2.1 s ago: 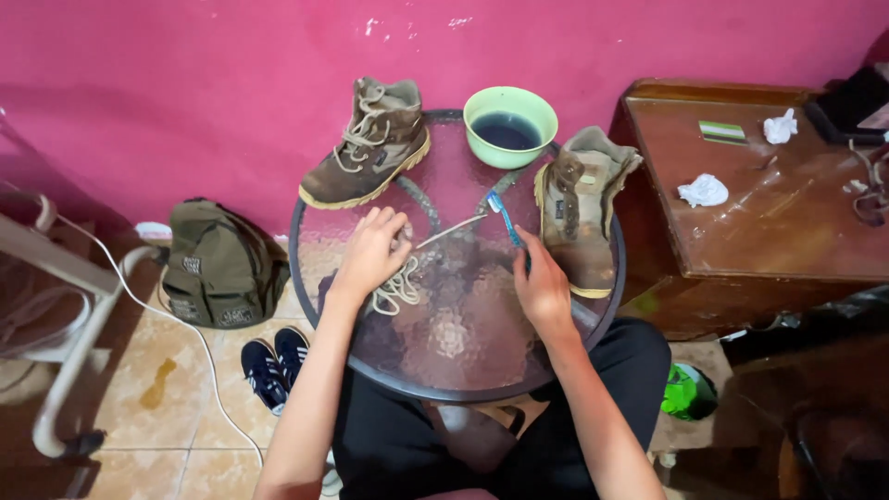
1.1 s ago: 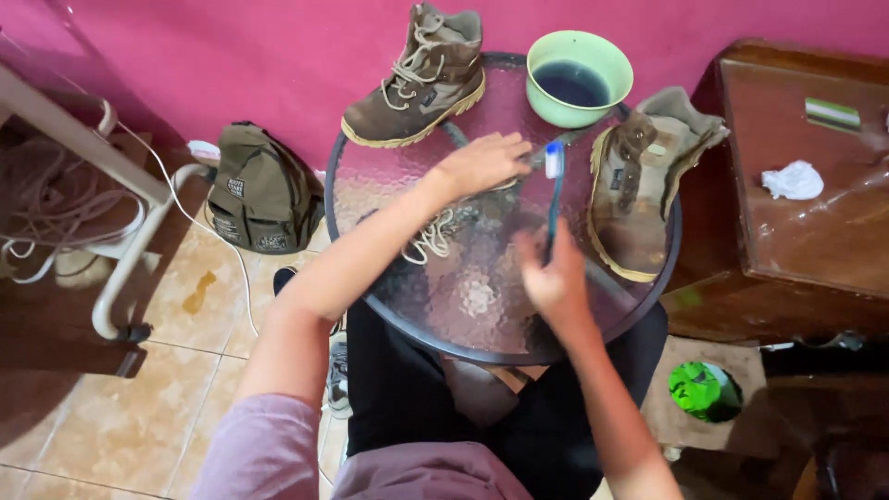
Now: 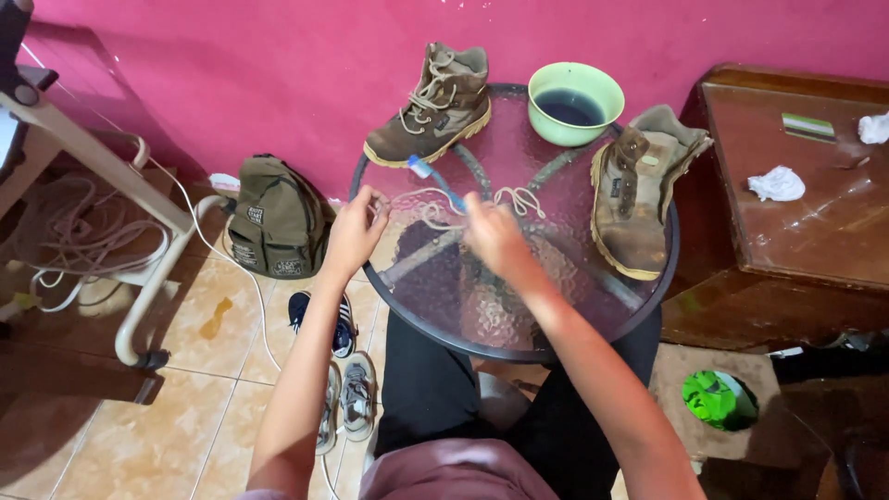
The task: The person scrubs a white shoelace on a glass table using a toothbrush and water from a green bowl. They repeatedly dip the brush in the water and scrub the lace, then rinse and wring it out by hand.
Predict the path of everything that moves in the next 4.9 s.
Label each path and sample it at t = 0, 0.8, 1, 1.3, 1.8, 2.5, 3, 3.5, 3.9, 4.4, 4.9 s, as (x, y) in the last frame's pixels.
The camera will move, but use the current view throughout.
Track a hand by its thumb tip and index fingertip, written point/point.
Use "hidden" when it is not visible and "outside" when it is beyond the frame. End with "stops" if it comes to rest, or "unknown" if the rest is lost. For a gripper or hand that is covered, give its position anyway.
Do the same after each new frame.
blue toothbrush: (443, 186) (523, 165) (530, 153) (574, 100) (562, 108) (546, 125) (497, 171) (527, 162) (502, 225) (492, 231) (492, 227)
loose white shoelace: (465, 206) (509, 202) (519, 189) (536, 175) (525, 165) (515, 191) (552, 178) (538, 181) (547, 177) stops
left hand: (388, 210)/(386, 205) (430, 229)/(434, 221) (457, 224)/(465, 216) (456, 228)/(461, 219) (467, 238)/(475, 231) (440, 216)/(444, 216) (440, 204)/(445, 196) (457, 218)/(462, 214) (455, 233)/(452, 223) (449, 223)/(440, 221) (450, 223)/(442, 220)
right hand: (464, 223)/(463, 193) (536, 195)/(542, 170) (541, 183)/(551, 169) (582, 126)/(595, 114) (573, 113)/(584, 104) (553, 154)/(554, 145) (513, 195)/(515, 194) (539, 184)/(544, 177) (517, 246)/(516, 232) (510, 250)/(507, 239) (510, 254)/(505, 240)

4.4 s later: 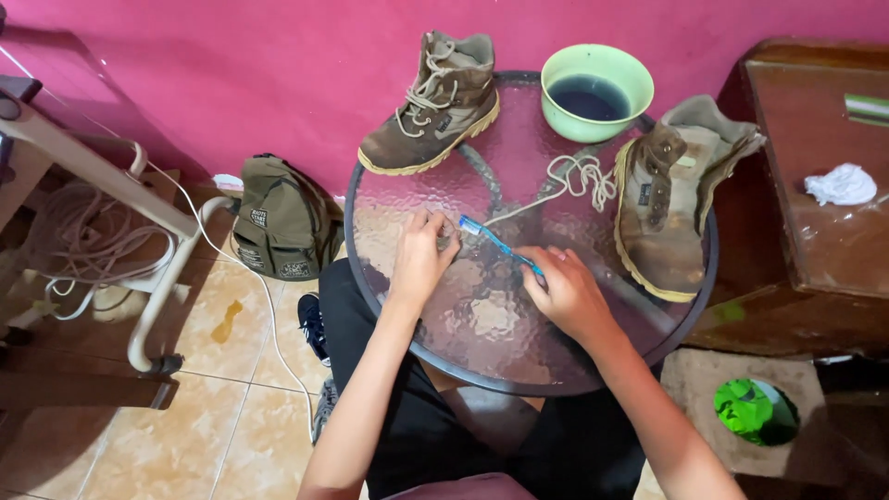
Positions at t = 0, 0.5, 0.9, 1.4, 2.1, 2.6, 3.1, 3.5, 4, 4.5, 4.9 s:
blue toothbrush: (503, 247) (503, 242) (499, 245) (488, 244) (504, 242) (516, 231) (526, 227) (518, 238) (529, 229) (522, 235) (535, 226)
left hand: (454, 238)/(444, 236) (456, 236)/(446, 232) (455, 239)/(448, 234) (457, 245)/(450, 236) (461, 256)/(457, 229) (463, 253)/(465, 233) (470, 246)/(459, 238) (471, 241)/(457, 238) (462, 245)/(464, 235) (463, 246)/(465, 239) (473, 249)/(466, 240)
right hand: (523, 269)/(520, 257) (523, 273)/(518, 256) (517, 273)/(510, 257) (513, 273)/(507, 262) (519, 267)/(517, 255) (535, 258)/(528, 248) (543, 253)/(539, 242) (537, 269)/(531, 256) (546, 257)/(543, 244) (538, 264)/(534, 249) (551, 252)/(550, 240)

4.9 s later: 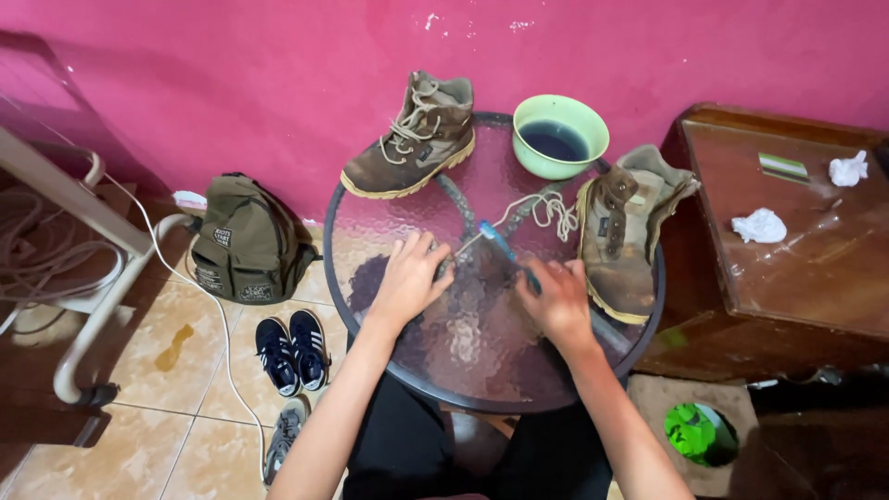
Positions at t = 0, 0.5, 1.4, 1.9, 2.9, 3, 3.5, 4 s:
blue toothbrush: (508, 251) (497, 257) (494, 261) (489, 268) (500, 255) (515, 249) (515, 251) (493, 265)
right hand: (522, 276)/(522, 265) (513, 288)/(509, 273) (506, 285)/(509, 269) (507, 295)/(503, 285) (513, 280)/(513, 267) (529, 277)/(527, 266) (527, 277)/(528, 266) (511, 291)/(509, 280)

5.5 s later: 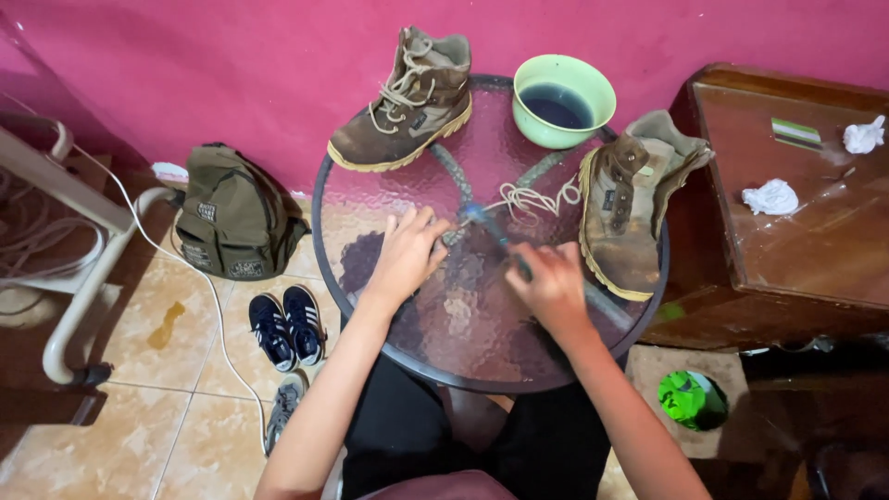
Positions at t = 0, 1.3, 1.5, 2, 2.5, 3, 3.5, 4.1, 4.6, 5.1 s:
blue toothbrush: (499, 235) (521, 225) (489, 243) (506, 236) (514, 231) (508, 236) (510, 229) (517, 227) (504, 230) (488, 244)
right hand: (514, 264)/(511, 252) (534, 253)/(533, 242) (510, 270)/(508, 260) (519, 262)/(519, 252) (527, 260)/(528, 247) (519, 263)/(523, 250) (524, 264)/(523, 249) (531, 256)/(530, 246) (522, 256)/(517, 245) (510, 270)/(506, 261)

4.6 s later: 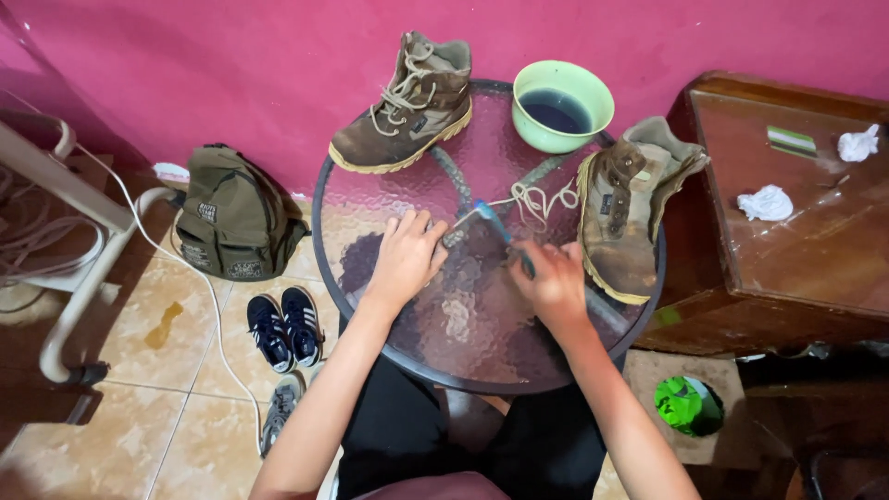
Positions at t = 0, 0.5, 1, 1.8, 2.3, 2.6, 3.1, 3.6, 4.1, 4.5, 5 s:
blue toothbrush: (503, 233) (487, 247) (504, 237) (515, 233) (510, 236) (517, 229) (492, 237) (501, 234) (517, 226) (495, 237) (513, 229)
right hand: (521, 259)/(516, 248) (508, 273)/(505, 264) (521, 265)/(518, 255) (527, 259)/(526, 248) (521, 265)/(523, 254) (528, 257)/(528, 246) (508, 267)/(506, 253) (516, 266)/(518, 252) (530, 251)/(529, 238) (514, 268)/(511, 258) (526, 256)/(527, 244)

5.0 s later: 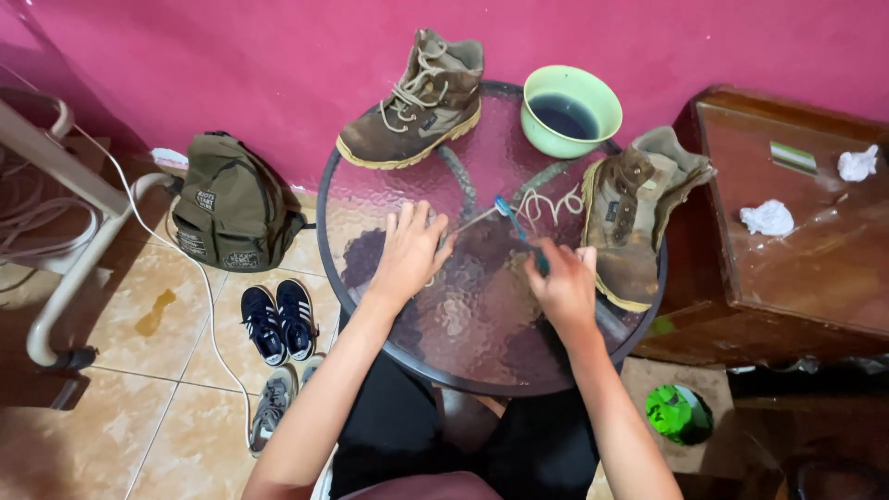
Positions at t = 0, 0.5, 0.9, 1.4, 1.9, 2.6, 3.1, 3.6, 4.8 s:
blue toothbrush: (520, 231) (490, 247) (513, 235) (493, 245) (523, 229) (499, 241) (528, 224) (520, 235) (569, 122)
left hand: (452, 239)/(440, 233) (448, 240)/(440, 224) (444, 244)/(446, 232) (443, 246)/(446, 232) (444, 246)/(445, 233) (446, 250)/(459, 231) (447, 248)/(452, 238) (450, 245)/(451, 237) (445, 244)/(441, 238)
right hand: (531, 258)/(532, 246) (510, 278)/(511, 266) (524, 266)/(525, 254) (517, 276)/(510, 266) (536, 258)/(534, 247) (517, 273)/(515, 263) (538, 251)/(540, 241) (522, 261)/(531, 246) (573, 148)/(571, 128)

